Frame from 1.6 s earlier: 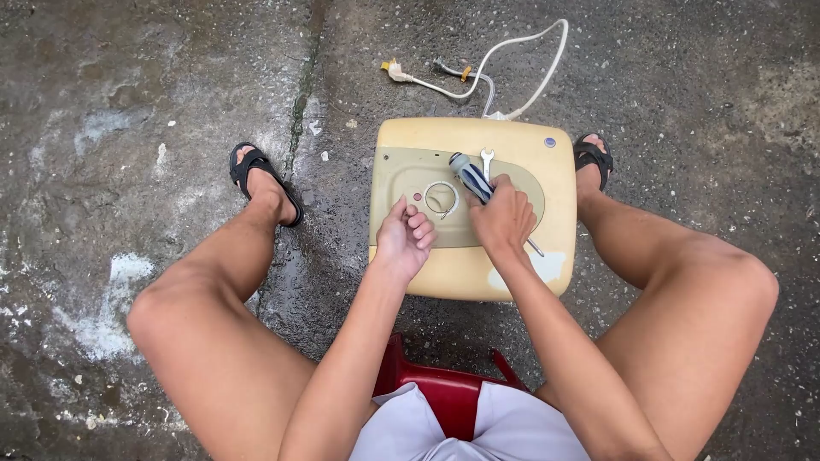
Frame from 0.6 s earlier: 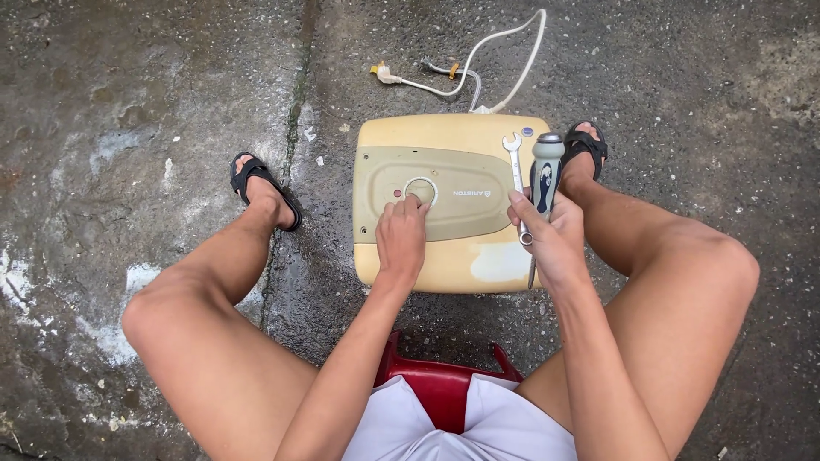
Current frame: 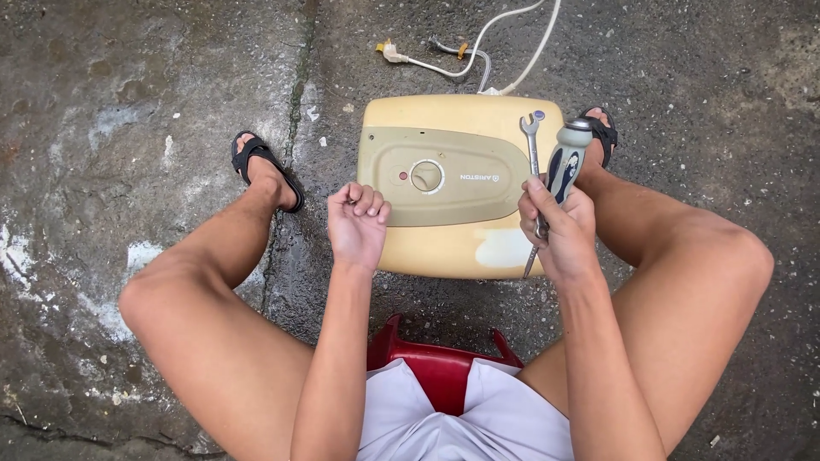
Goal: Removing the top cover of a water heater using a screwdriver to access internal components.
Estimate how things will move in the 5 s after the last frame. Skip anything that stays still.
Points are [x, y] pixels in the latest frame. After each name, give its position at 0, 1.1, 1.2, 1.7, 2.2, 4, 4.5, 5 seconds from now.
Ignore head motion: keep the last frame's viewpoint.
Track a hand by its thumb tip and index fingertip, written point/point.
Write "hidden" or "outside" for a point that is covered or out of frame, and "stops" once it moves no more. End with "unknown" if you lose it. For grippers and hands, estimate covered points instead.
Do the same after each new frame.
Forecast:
beige oval heater cover with grey underside: [439, 177] [438, 176] [439, 175] [385, 135] [252, 100] [331, 172] [330, 169] [334, 175]
grey and blue screwdriver: [560, 182] [549, 184] [552, 184] [549, 185] [528, 179] [500, 178] stops
small silver wrench: [534, 166] [523, 174] [525, 174] [524, 172] [510, 171] [501, 185] stops
left hand: [347, 184]/[352, 201] [382, 173]/[370, 198] [382, 172]/[369, 198] [311, 145]/[317, 176] [227, 94]/[186, 111] [292, 197]/[267, 171] [272, 185]/[230, 147] [335, 214]/[338, 208]
right hand: [531, 178]/[526, 187] [517, 185]/[514, 193] [521, 185]/[518, 192] [517, 182]/[515, 191] [496, 183]/[506, 186] [477, 185]/[481, 190] stops

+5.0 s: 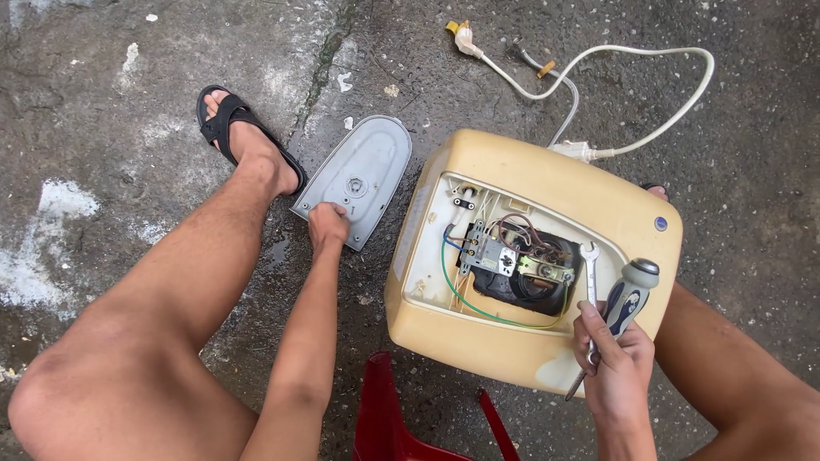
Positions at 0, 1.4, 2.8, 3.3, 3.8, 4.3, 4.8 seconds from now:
grey and blue screwdriver: [620, 311] [578, 337] [740, 378] [728, 375] [665, 361] [617, 295] [592, 220]
small silver wrench: [591, 291] [428, 270] [365, 190] [368, 189] [374, 213] stops
left hand: [343, 222]/[349, 215] [421, 259]/[436, 265] [342, 186]/[343, 186] [336, 162]/[336, 160] [347, 144]/[346, 136] [417, 273]/[429, 250] [435, 250]/[446, 235]
right hand: [585, 308]/[586, 317] [548, 334]/[534, 337] [727, 377]/[729, 350] [709, 375]/[709, 344] [617, 343]/[655, 335] [550, 289]/[583, 273] [538, 222]/[560, 207]

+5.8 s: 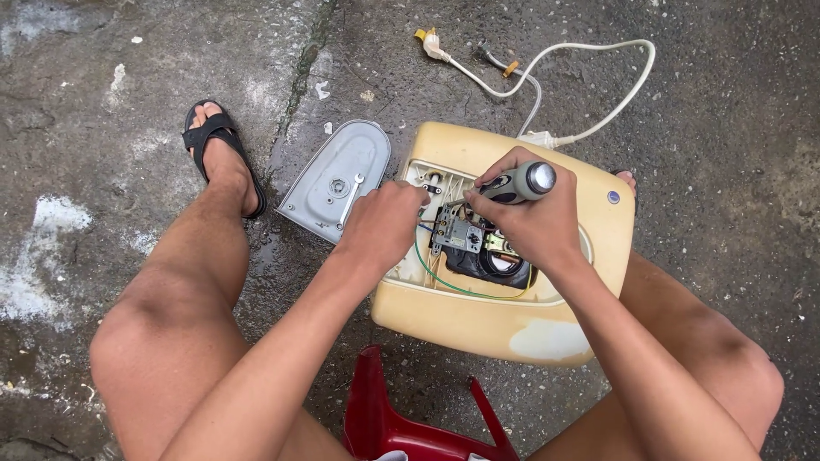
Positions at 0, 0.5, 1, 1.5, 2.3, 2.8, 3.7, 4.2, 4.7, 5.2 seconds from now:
grey and blue screwdriver: [506, 188] [502, 176] [492, 183] [506, 161] [481, 189] [484, 183] [477, 167] [498, 175] [493, 179] [490, 174]
left hand: [408, 217]/[419, 212] [413, 215]/[424, 209] [413, 212]/[425, 210] [411, 215]/[429, 205] [429, 206]/[448, 203] [421, 205]/[428, 211] [438, 203]/[436, 207] [438, 207]/[442, 219] [420, 213]/[444, 219] [418, 204]/[437, 208]
right hand: [469, 201]/[479, 187] [467, 197]/[474, 179] [461, 208]/[464, 186] [464, 193]/[471, 164] [457, 218]/[457, 189] [458, 223]/[457, 190] [448, 212]/[454, 180] [473, 153]/[519, 153] [473, 181]/[492, 153] [466, 174]/[494, 149]

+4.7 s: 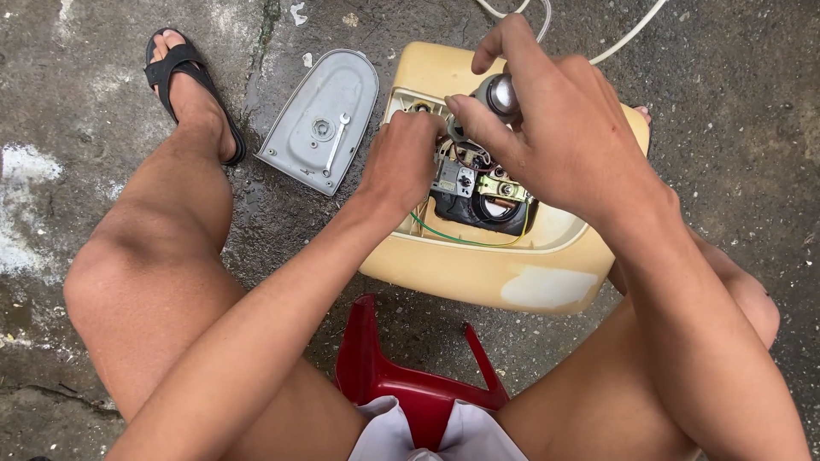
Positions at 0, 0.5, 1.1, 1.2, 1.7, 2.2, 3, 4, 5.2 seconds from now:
grey and blue screwdriver: [487, 102] [484, 96] [480, 102] [484, 97] [477, 101] [478, 106] [467, 101] [472, 125] [450, 120]
left hand: [408, 151]/[435, 158] [406, 142]/[428, 146] [413, 136]/[431, 140] [424, 140]/[429, 148] [432, 140]/[428, 145] [428, 142]/[431, 147] [419, 135]/[425, 139] [415, 143]/[425, 149] [414, 153]/[432, 148]
right hand: [463, 105]/[486, 68] [455, 97]/[490, 64] [453, 105]/[481, 60] [457, 106]/[481, 61] [447, 110]/[487, 80] [444, 117]/[488, 91] [439, 131]/[466, 84] [545, 125]/[490, 107] [429, 139]/[443, 86]

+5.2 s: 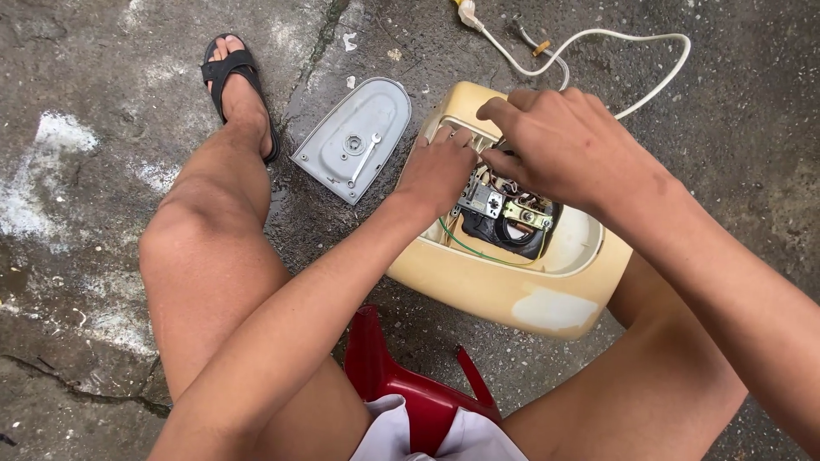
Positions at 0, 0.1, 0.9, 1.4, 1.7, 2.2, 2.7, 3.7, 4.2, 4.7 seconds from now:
grey and blue screwdriver: [504, 145] [502, 145] [544, 123] [542, 119] [544, 119] [541, 121] [539, 123] [538, 118] [544, 120] [543, 123]
left hand: [450, 173]/[465, 171] [449, 172]/[465, 170] [469, 173]/[436, 123] [469, 172]/[446, 131] [471, 171]/[446, 133] [472, 172]/[452, 138] stops
right hand: [484, 158]/[501, 117] [486, 162]/[494, 112] [523, 127]/[538, 80] [525, 118]/[539, 76] [524, 117]/[541, 80] [528, 113]/[550, 98] [523, 112]/[552, 103] [525, 117]/[570, 110] [532, 126]/[575, 103] [537, 124]/[582, 125]

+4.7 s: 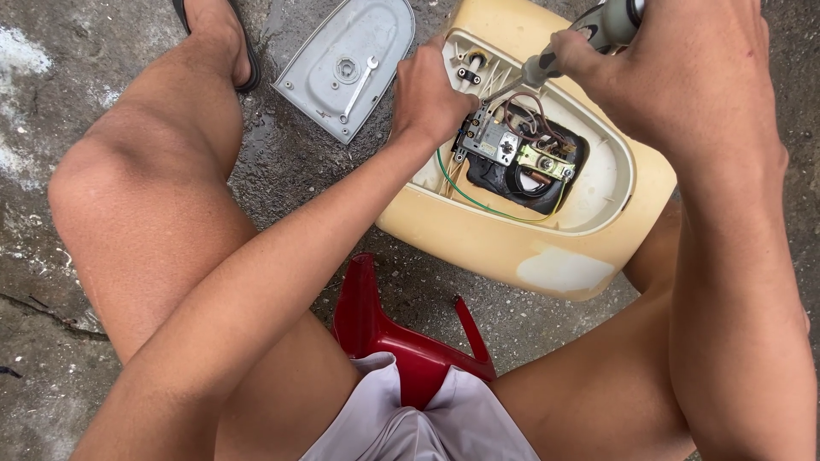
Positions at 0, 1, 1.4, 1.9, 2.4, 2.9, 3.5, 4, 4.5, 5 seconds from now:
grey and blue screwdriver: [580, 38] [568, 51] [568, 39] [564, 47] [546, 58] [542, 58] [569, 75] [581, 62] [566, 79] hidden
left hand: [479, 109]/[462, 68] [479, 109]/[460, 63] [436, 98]/[453, 57] [502, 105]/[474, 105] [488, 100]/[480, 96] [476, 101]/[478, 87] [487, 98]/[476, 102] [492, 98]/[479, 101] [477, 101]/[472, 103] [488, 99]/[478, 103]
right hand: [571, 40]/[634, 41] outside/[643, 15] [569, 57]/[621, 52] [549, 35]/[595, 48] [521, 70]/[558, 10] [486, 48]/[571, 46] [550, 90]/[580, 54] [556, 79]/[591, 35] [528, 61]/[590, 51] [546, 42]/[580, 25]

